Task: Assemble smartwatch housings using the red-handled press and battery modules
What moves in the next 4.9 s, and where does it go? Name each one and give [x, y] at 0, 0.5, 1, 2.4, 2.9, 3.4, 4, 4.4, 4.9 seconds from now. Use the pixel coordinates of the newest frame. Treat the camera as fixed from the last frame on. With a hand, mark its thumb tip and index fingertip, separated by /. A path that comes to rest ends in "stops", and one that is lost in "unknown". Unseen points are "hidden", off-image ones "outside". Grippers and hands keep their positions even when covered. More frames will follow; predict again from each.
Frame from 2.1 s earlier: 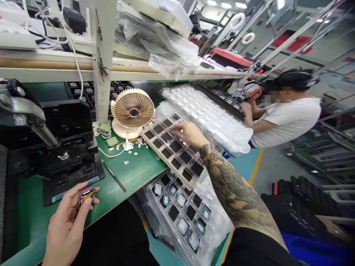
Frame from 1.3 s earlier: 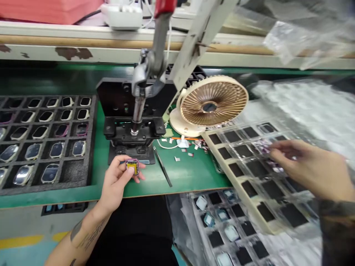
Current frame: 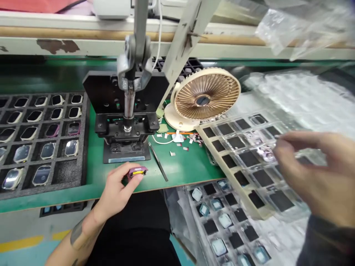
purple smartwatch housing with battery: [137, 172] [139, 172] [140, 172] hidden hidden [136, 164] [135, 164] [134, 164] [134, 168]
purple watch back cover: hidden hidden hidden hidden hidden [221, 193] [123, 186] [134, 164] [134, 166]
right hand: [274, 142]/[271, 138] [153, 167]/[150, 161] [148, 168]/[145, 167] [254, 217]/[250, 212] [257, 203]/[266, 203] [196, 184]/[202, 185] [136, 186]/[124, 184] [144, 168]/[133, 164] [140, 168]/[135, 164]

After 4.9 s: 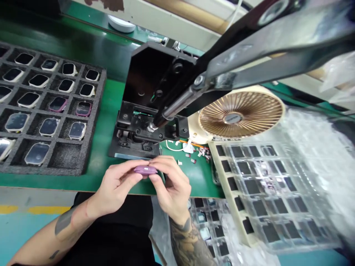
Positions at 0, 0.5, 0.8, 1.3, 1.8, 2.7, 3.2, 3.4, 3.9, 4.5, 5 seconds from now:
purple smartwatch housing with battery: [145, 171] [144, 172] [137, 156] [141, 140] hidden hidden hidden hidden hidden hidden hidden
purple smartwatch housing with battery: [84, 109] [84, 109] [84, 109] [84, 109] [84, 109] [83, 101] [153, 170] [155, 174] [146, 162] [141, 166] [141, 167]
purple watch back cover: [145, 169] [144, 172] [137, 156] [141, 140] hidden hidden hidden hidden hidden hidden hidden
black tweezers: [161, 150] [161, 150] [161, 150] [161, 150] [161, 150] [206, 195] [210, 184] [194, 183] [155, 189] [186, 194] [174, 184]
red-handled press lever: [294, 41] [294, 41] hidden hidden [207, 121] [221, 125] stops
left hand: [142, 173]/[150, 163] [145, 174]/[147, 159] [143, 165]/[139, 147] [135, 143]/[141, 136] [123, 183]/[120, 186] [83, 109]/[83, 94] [152, 173]/[150, 157] [153, 180]/[153, 162] [148, 167]/[146, 153] [144, 165]/[145, 158] [145, 169]/[147, 160]
right hand: [151, 173]/[148, 167] [165, 165]/[162, 163] unknown

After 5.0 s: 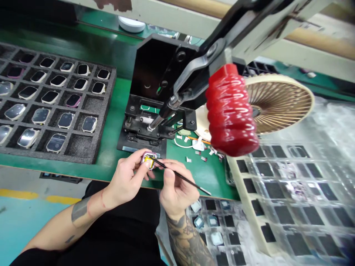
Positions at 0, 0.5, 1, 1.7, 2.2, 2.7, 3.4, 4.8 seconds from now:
purple smartwatch housing with battery: [148, 160] [146, 159] [147, 165] [146, 166] hidden hidden [159, 170] [156, 176]
black tweezers: [180, 176] [185, 168] hidden [176, 165] [172, 158] stops
left hand: [151, 162]/[155, 154] [150, 159]/[149, 146] [149, 160]/[147, 150] [149, 166]/[144, 158] unknown
right hand: [166, 168]/[165, 164] [183, 166]/[179, 161] outside [174, 165]/[169, 157] [305, 176]/[298, 172] outside/[349, 187] [172, 167]/[170, 169] [160, 181]/[160, 181]

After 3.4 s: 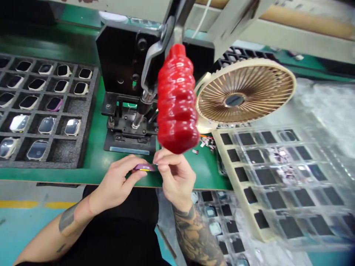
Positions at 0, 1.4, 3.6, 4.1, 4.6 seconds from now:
purple smartwatch housing with battery: [144, 168] [142, 174] hidden [130, 156] [124, 153]
purple watch back cover: hidden hidden [277, 258] [172, 173] [132, 154]
left hand: [146, 171]/[151, 168] [149, 176]/[148, 178] unknown
right hand: [158, 163]/[156, 165] [146, 179]/[146, 179] [278, 259]/[284, 256] [179, 183]/[186, 178] [136, 161]/[133, 150]

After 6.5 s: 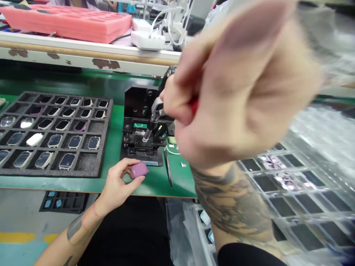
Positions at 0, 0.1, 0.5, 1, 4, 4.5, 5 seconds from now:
purple smartwatch housing with battery: hidden [143, 146] [141, 145] [156, 154] hidden [88, 160] [88, 160]
purple smartwatch housing with battery: [139, 170] [140, 168] [137, 174] [139, 157] hidden hidden hidden
purple smartwatch housing with battery: [80, 126] [80, 126] [80, 126] [80, 126] hidden [122, 155] [146, 160]
purple watch back cover: hidden [143, 145] [141, 145] [156, 154] hidden [88, 160] [88, 160]
purple watch back cover: [139, 169] [140, 168] [137, 173] [139, 157] hidden hidden hidden
black tweezers: [168, 167] [168, 167] hidden hidden [170, 159] [174, 169] [166, 153]
red-handled press lever: [194, 106] [194, 57] [199, 119] stops
left hand: [143, 175]/[140, 163] [143, 175]/[143, 162] [141, 180]/[140, 165] [139, 163]/[139, 149] unknown

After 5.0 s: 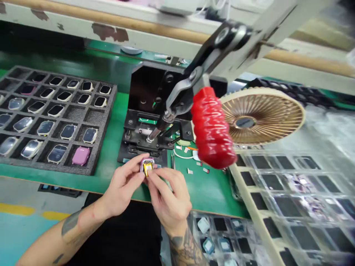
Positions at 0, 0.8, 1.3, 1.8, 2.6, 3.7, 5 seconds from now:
purple smartwatch housing with battery: [147, 166] [143, 170] [145, 170] [146, 172] [141, 167] [153, 177] [162, 190]
black tweezers: [173, 161] [200, 215] [191, 198] [176, 185] [190, 191] [177, 178] [180, 180]
left hand: [147, 171]/[150, 157] [149, 170]/[151, 162] [151, 173]/[152, 162] [152, 176]/[155, 169] [148, 172]/[147, 157] [149, 176]/[145, 160] [155, 190]/[151, 180]
right hand: [150, 177]/[145, 174] [191, 204]/[187, 192] [178, 189]/[180, 184] [164, 182]/[162, 177] [182, 189]/[182, 182] [185, 182]/[175, 172] [335, 215]/[317, 205]

